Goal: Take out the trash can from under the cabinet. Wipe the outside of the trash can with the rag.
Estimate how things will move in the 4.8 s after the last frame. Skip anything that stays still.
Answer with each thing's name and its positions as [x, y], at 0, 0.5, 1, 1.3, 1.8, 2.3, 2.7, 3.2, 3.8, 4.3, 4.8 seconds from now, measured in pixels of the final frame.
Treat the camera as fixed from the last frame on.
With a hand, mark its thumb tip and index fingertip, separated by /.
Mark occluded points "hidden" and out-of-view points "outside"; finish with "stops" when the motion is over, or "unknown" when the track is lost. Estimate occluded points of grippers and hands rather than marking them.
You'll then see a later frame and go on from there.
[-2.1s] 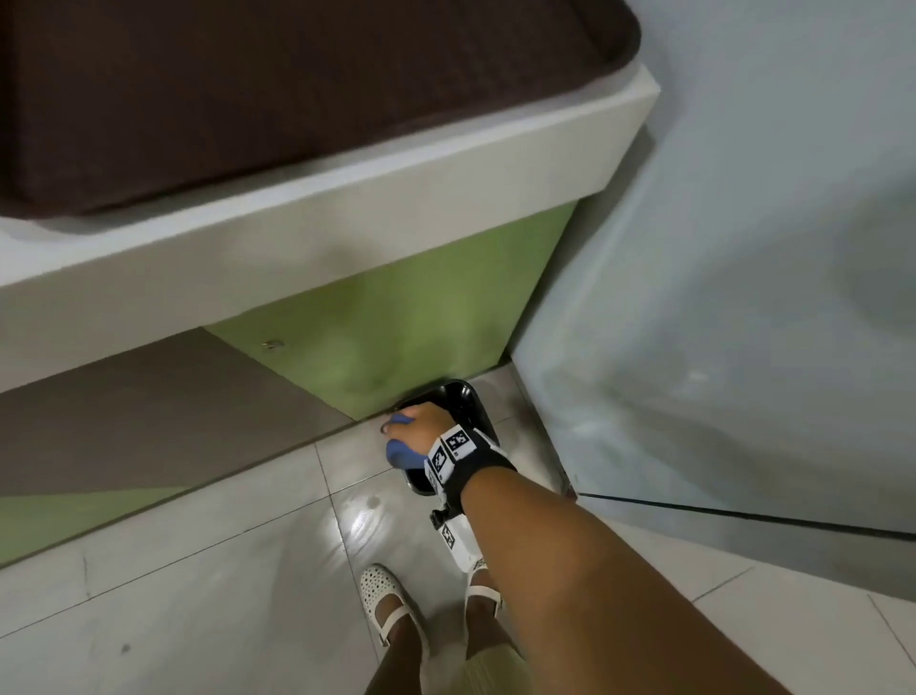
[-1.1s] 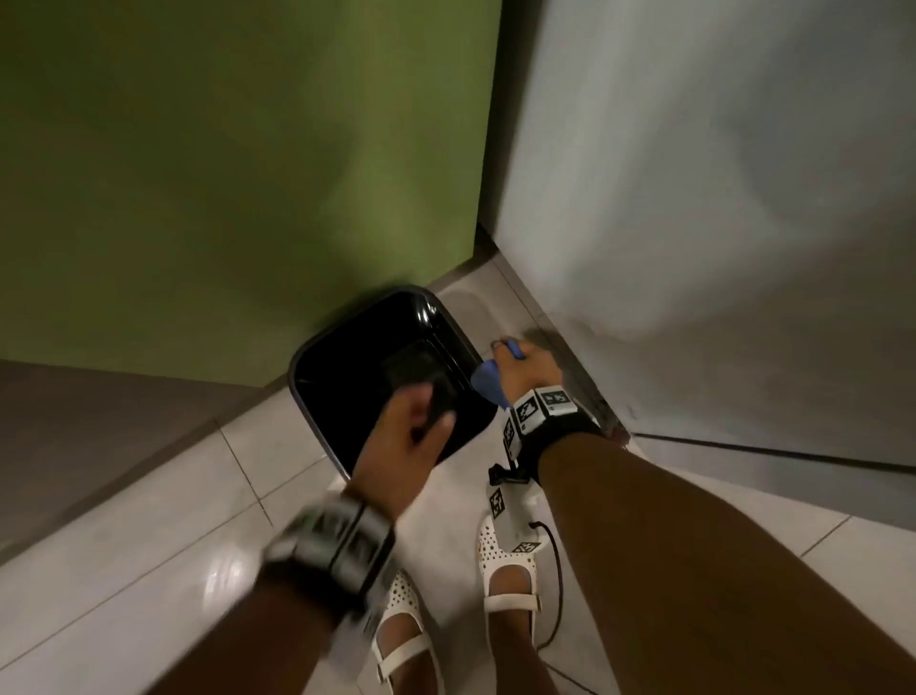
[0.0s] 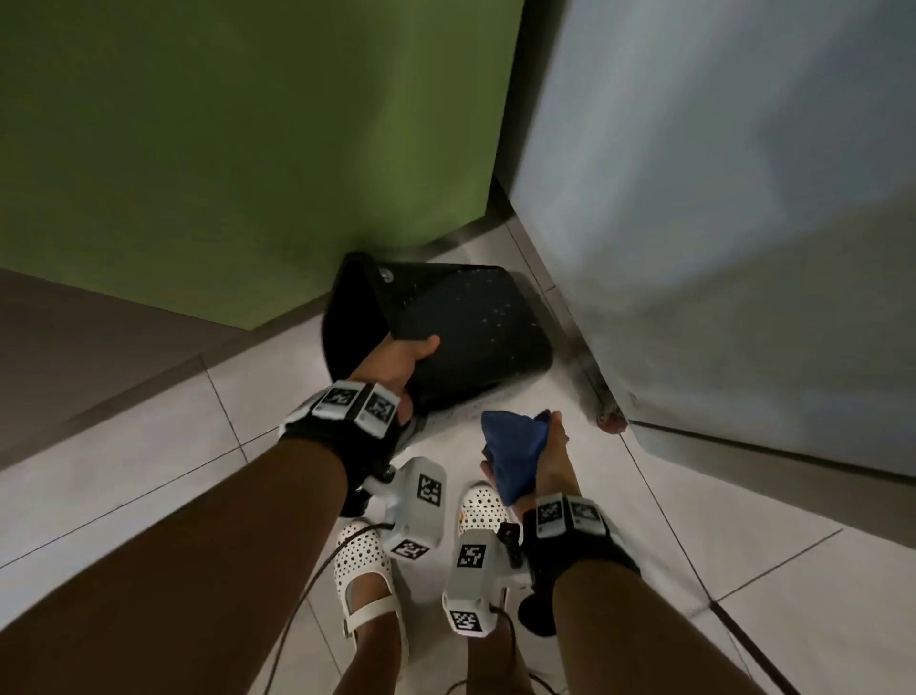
black plastic trash can: [437, 332] [413, 360] [403, 351] [385, 360] [385, 358] [387, 359] [373, 359] [372, 357] [365, 358] [356, 361] [366, 364]
blue rag: [514, 447] [496, 402] [375, 378] [374, 376] [490, 340] [389, 383] [471, 310] [385, 370] [361, 331] [468, 290] [395, 376]
left hand: [445, 339]/[436, 326] [343, 336]/[388, 365] [325, 356]/[356, 381] [330, 352]/[375, 387] [333, 357]/[352, 365] [331, 361]/[346, 362] [330, 355]/[341, 354] [328, 360]/[332, 347] [327, 358]/[335, 356] [328, 356]/[337, 358] [328, 359]/[337, 364]
right hand: [497, 396]/[489, 417] [461, 411]/[489, 390] [347, 410]/[376, 374] [352, 421]/[359, 382] [467, 351]/[489, 316] [361, 423]/[361, 390] [451, 324]/[464, 288] [366, 405]/[361, 373] [339, 363]/[331, 327] [460, 285]/[479, 263] [374, 416]/[372, 380]

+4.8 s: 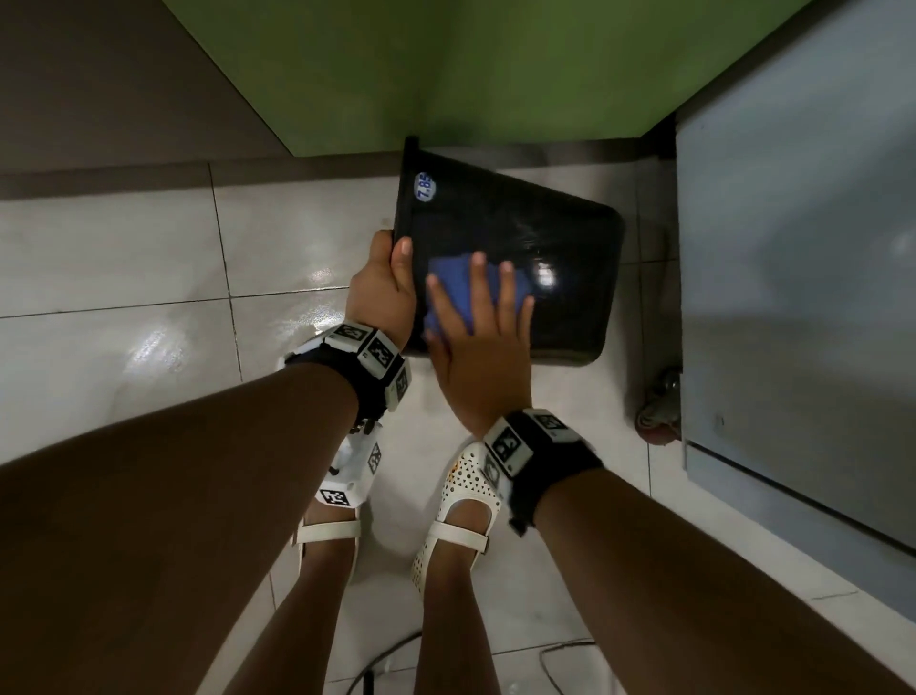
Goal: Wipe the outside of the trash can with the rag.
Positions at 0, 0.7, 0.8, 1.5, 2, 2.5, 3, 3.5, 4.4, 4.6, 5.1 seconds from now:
black plastic trash can: [508, 261] [498, 267] [501, 268] [502, 292] [516, 273] [501, 261] [485, 266] [488, 249] stops
blue rag: [472, 291] [600, 287] [601, 287] [571, 299] [505, 232] [587, 261] [552, 286] [508, 296] [456, 228] [448, 234] [563, 199]
left hand: [403, 234]/[404, 246] [394, 188]/[421, 226] [385, 131]/[421, 207] [402, 168]/[394, 177] [414, 213]/[420, 243] [399, 268]/[408, 297] [378, 263]/[403, 299] [375, 228]/[396, 246] stops
right hand: [430, 329]/[438, 284] [566, 282]/[616, 260] [564, 281]/[614, 261] [529, 307]/[562, 277] [472, 237]/[484, 218] [559, 256]/[591, 224] [519, 300]/[537, 263] [461, 329]/[478, 286] [418, 252]/[431, 204] [401, 280]/[409, 210] [526, 192]/[591, 170]

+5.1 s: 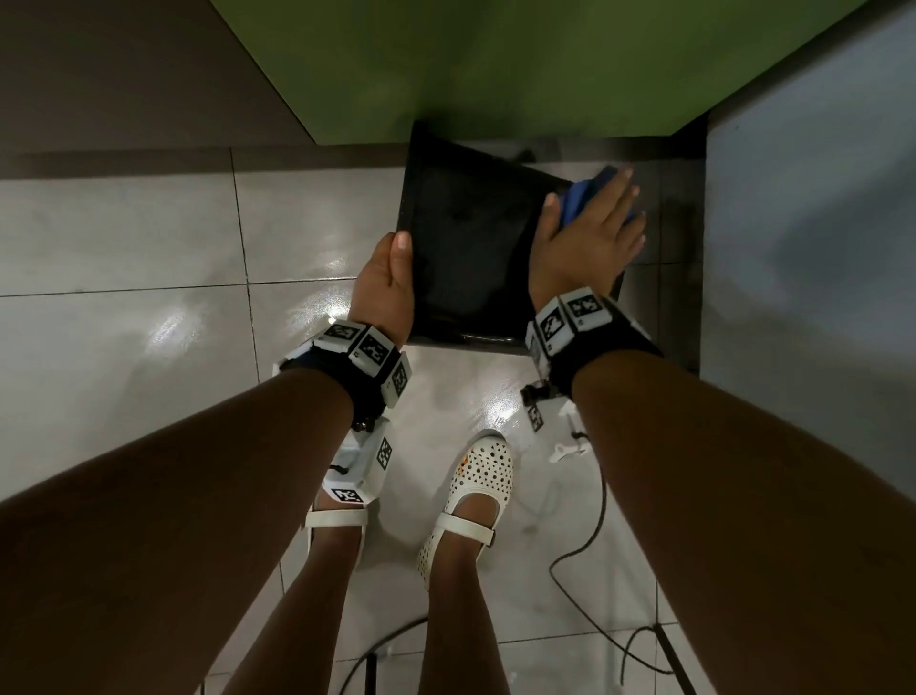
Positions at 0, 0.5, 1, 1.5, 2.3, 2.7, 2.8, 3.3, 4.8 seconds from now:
black plastic trash can: [512, 246] [511, 247] [512, 251] [510, 254] [500, 260] [500, 294] [503, 310] [532, 315] [499, 250]
blue rag: [590, 199] [476, 185] [456, 246] [623, 220] [549, 253] [556, 291] [556, 304] [503, 287] [441, 250]
right hand: [553, 191]/[620, 170] [442, 220]/[450, 162] [442, 283]/[433, 234] [608, 212]/[638, 200] [516, 268]/[540, 230] [515, 309]/[542, 266] [515, 322]/[541, 279] [458, 314]/[484, 256] [396, 280]/[414, 230]

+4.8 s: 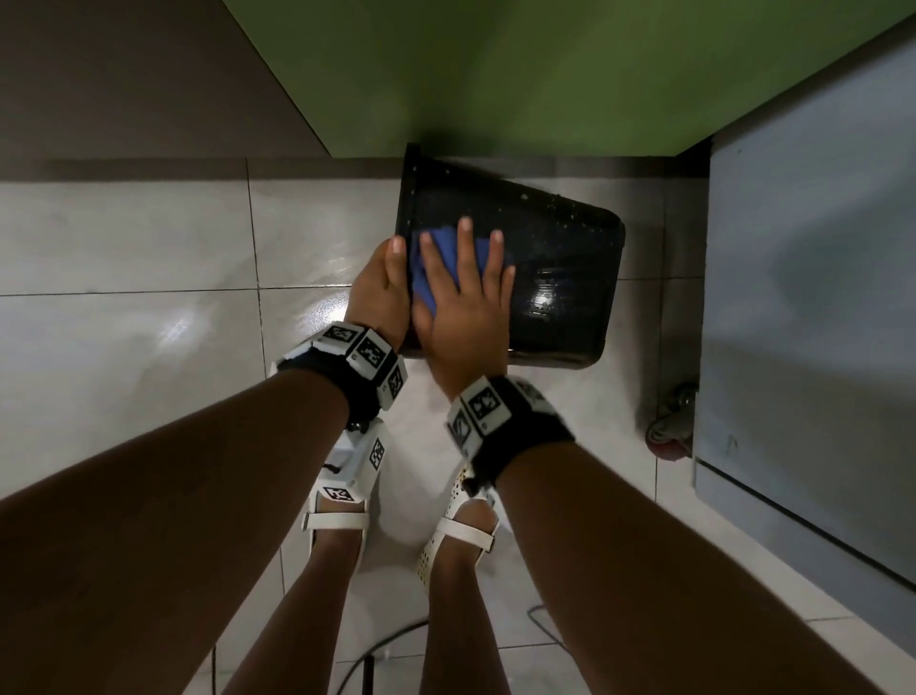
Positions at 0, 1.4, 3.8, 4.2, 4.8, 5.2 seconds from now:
blue rag: [451, 264] [515, 262] hidden [495, 244] [550, 265] [472, 297]
right hand: [407, 292]/[426, 243] [475, 283]/[497, 231] unknown

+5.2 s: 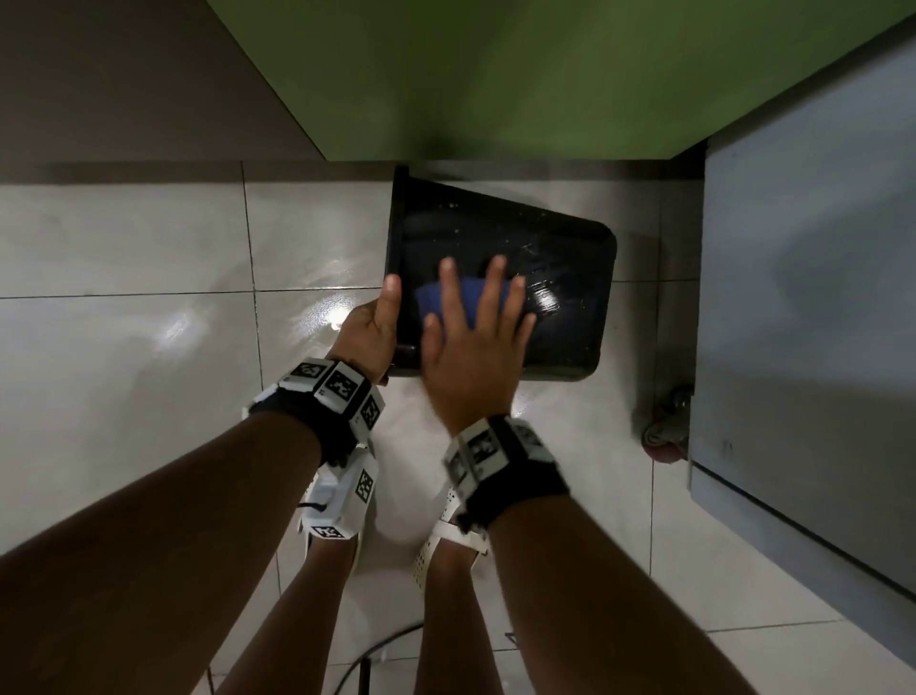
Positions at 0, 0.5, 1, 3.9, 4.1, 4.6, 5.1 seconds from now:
black plastic trash can: [498, 282] [495, 280] [492, 269] [502, 317] [500, 290] [497, 255] [492, 258]
blue rag: [467, 301] [597, 269] [475, 294] [505, 302] [457, 296] [505, 287] [567, 270]
left hand: [391, 266]/[413, 329] [394, 273]/[421, 318] [395, 265]/[413, 306] [399, 248]/[402, 256] [412, 222]/[421, 252] [408, 263]/[411, 272] [400, 269]/[417, 272]
right hand: [428, 314]/[451, 263] [602, 266]/[636, 240] [445, 318]/[447, 271] [504, 312]/[534, 283] [431, 315]/[455, 269] [501, 291]/[521, 258] [569, 275]/[606, 254]

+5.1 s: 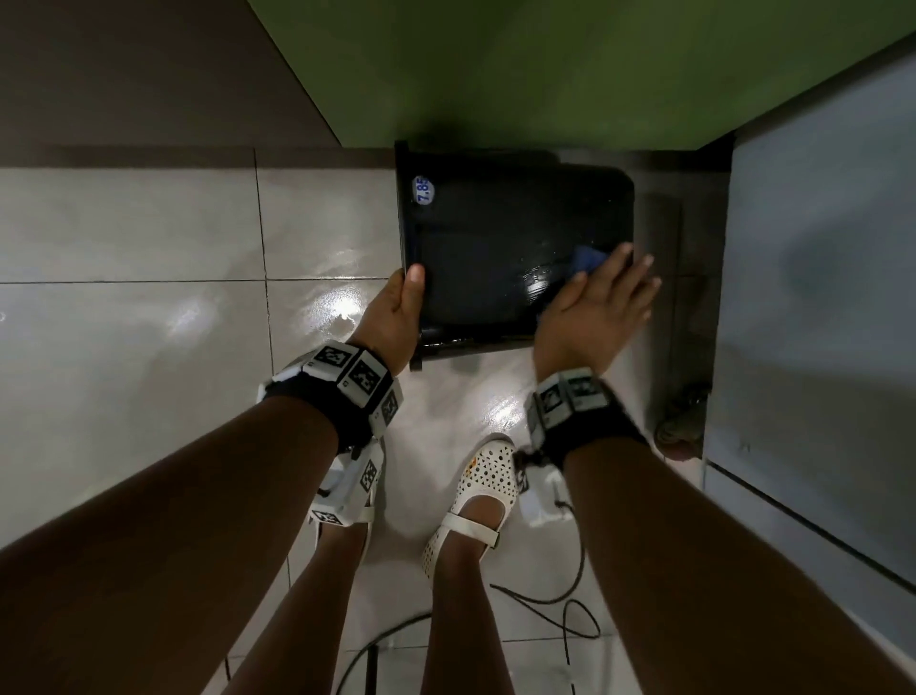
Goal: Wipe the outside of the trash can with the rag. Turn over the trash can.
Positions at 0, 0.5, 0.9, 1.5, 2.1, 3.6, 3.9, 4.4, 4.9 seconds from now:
black plastic trash can: [512, 251] [509, 242] [505, 234] [507, 244] [504, 251] [449, 266] [472, 280] [490, 268] [482, 280]
blue rag: [588, 264] [514, 209] [582, 197] [511, 191] [571, 238] [595, 299] [629, 283] [644, 326] [600, 308]
left hand: [418, 260]/[435, 264] [421, 259]/[435, 266] [409, 193]/[413, 198] [404, 193]/[418, 217] [401, 195]/[409, 218] [329, 196]/[343, 216] [340, 220]/[367, 249] [359, 215]/[336, 220] [391, 230]/[429, 264]
right hand: [590, 269]/[628, 248] [499, 224]/[516, 176] [583, 201]/[618, 162] [498, 196]/[511, 147] [554, 241]/[597, 225] [623, 235]/[594, 287] [652, 243]/[630, 279] [622, 239]/[597, 271] [579, 241]/[570, 271]

